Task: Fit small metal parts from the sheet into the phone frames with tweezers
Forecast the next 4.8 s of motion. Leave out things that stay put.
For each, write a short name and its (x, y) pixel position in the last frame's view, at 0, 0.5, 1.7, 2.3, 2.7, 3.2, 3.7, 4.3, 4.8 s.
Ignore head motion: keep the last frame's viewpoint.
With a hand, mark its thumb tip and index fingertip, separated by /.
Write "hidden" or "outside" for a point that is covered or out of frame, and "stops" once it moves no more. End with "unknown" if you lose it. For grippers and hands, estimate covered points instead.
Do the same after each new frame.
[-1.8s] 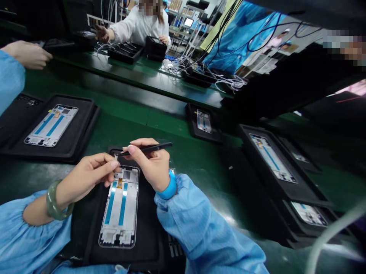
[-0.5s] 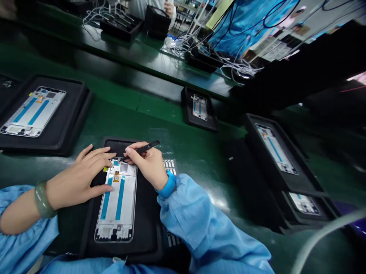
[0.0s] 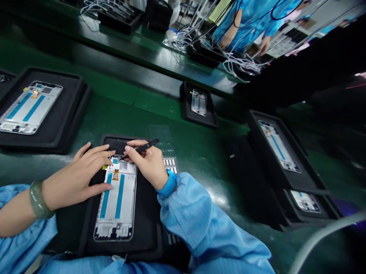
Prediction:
black tweezers: (140, 149) (138, 149) (139, 148) (130, 153) (137, 148) (134, 151) (134, 148) (134, 152) (135, 142)
left hand: (110, 185)/(113, 165) (109, 181)/(120, 165) (114, 179)/(121, 160) (115, 179)/(120, 161) (115, 178)/(121, 160) (115, 180)/(121, 160) (114, 179)/(121, 160) (114, 178)/(120, 161) (115, 177)/(122, 163)
right hand: (125, 147)/(126, 144) (125, 147)/(125, 143) (124, 147)/(124, 141) (122, 151)/(117, 147) (123, 148)/(122, 142) (122, 149)/(119, 143) (122, 147)/(120, 137) (122, 151)/(117, 145) (139, 141)/(134, 136)

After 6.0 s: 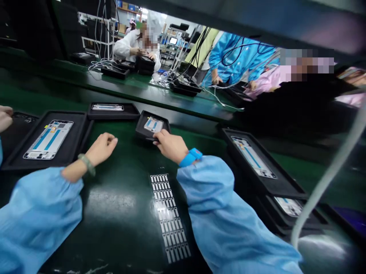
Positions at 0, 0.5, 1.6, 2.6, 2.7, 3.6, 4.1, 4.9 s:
black tweezers: (152, 139) (150, 243) (185, 191) (201, 193) (202, 194) (213, 207) (217, 228) (218, 200)
black tray with phone frame: (112, 110) hidden (125, 110) stops
black tray with phone frame: (153, 126) (134, 199) stops
clear sheet of metal parts: (169, 215) (169, 215) (176, 215) (182, 220) (183, 221) (196, 198) (195, 230) (201, 253)
right hand: (156, 142)/(154, 138) (145, 232)/(143, 227) (178, 189)/(177, 186) (186, 193)/(181, 195) (187, 195)/(181, 195) (200, 203)/(199, 209) (214, 225)/(211, 232) (202, 193)/(206, 197)

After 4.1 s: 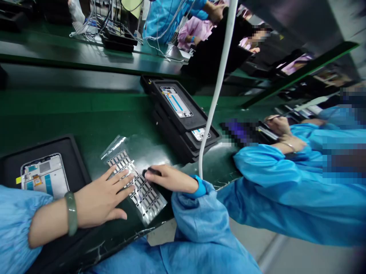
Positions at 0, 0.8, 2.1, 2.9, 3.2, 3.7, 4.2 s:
black tweezers: (150, 173) (151, 149) (152, 142) (64, 127) (54, 138) (58, 145) (56, 146)
clear sheet of metal parts: (135, 183) (117, 137) stops
small metal part: hidden hidden (135, 150) (35, 143) (30, 157) (36, 162) (35, 162)
left hand: (127, 217)/(137, 187) (128, 186)/(136, 171) (129, 181)/(135, 167) (42, 185)/(41, 164) (43, 194)/(41, 174) (42, 194)/(41, 174) (42, 189)/(46, 168)
right hand: (145, 172)/(148, 178) (137, 149)/(143, 151) (140, 140)/(142, 140) (41, 131)/(52, 130) (28, 146)/(47, 142) (32, 154)/(48, 152) (36, 155)/(47, 153)

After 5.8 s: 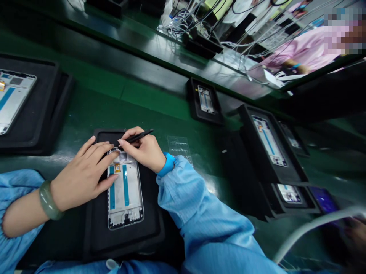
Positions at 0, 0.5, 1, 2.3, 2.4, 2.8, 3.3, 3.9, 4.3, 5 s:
black tweezers: (135, 139) (136, 138) (138, 140) (144, 141) (143, 141) (143, 140) (140, 141) (141, 139) (138, 140) (135, 146)

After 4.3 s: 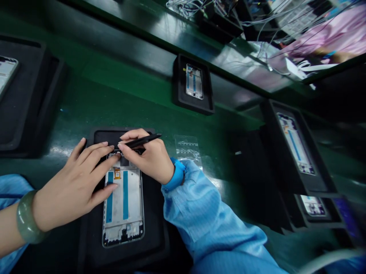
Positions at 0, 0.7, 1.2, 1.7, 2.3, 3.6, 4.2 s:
black tweezers: (140, 142) (136, 149) (132, 125) (172, 70) (160, 146) (245, 184) (213, 194)
black tray with phone frame: (124, 199) (124, 199) (123, 192) (119, 46) stops
black tray with phone frame: (194, 83) (194, 83) (194, 83) (189, 66) (188, 114) (136, 194) (136, 194)
clear sheet of metal parts: (188, 150) (188, 150) (188, 150) (188, 150) (188, 150) (174, 221) (194, 154)
left hand: (114, 184)/(121, 157) (114, 184)/(120, 158) (110, 176)/(117, 147) (89, 150)/(89, 122) (100, 156)/(103, 129) (183, 235)/(184, 202) (186, 252)/(188, 218)
right hand: (120, 145)/(120, 139) (122, 146)/(120, 146) (140, 122)/(137, 118) (173, 80)/(175, 77) (171, 152)/(167, 145) (227, 181)/(219, 175) (199, 191)/(200, 191)

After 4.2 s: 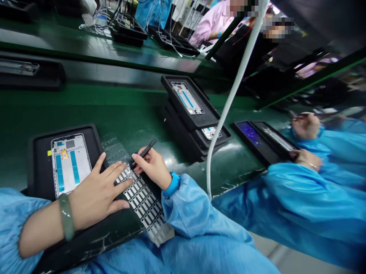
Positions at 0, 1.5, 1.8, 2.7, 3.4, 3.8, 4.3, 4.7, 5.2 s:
black tweezers: (144, 153) (79, 126) (58, 127) (72, 127) (74, 130) (67, 130) (75, 125) (71, 129) (70, 128)
small metal part: hidden (62, 148) (47, 153) (52, 142) (56, 144) hidden hidden hidden hidden
left hand: (131, 204)/(133, 181) (65, 150)/(69, 151) (57, 150)/(59, 163) (60, 176)/(59, 159) (58, 174)/(61, 154) (59, 170)/(63, 150) stops
right hand: (132, 155)/(137, 156) (55, 125)/(74, 124) (26, 131)/(53, 129) (50, 132)/(67, 132) (53, 135)/(66, 135) (49, 138)/(60, 135) (57, 131)/(63, 129) (56, 135)/(59, 133) (54, 135)/(58, 133)

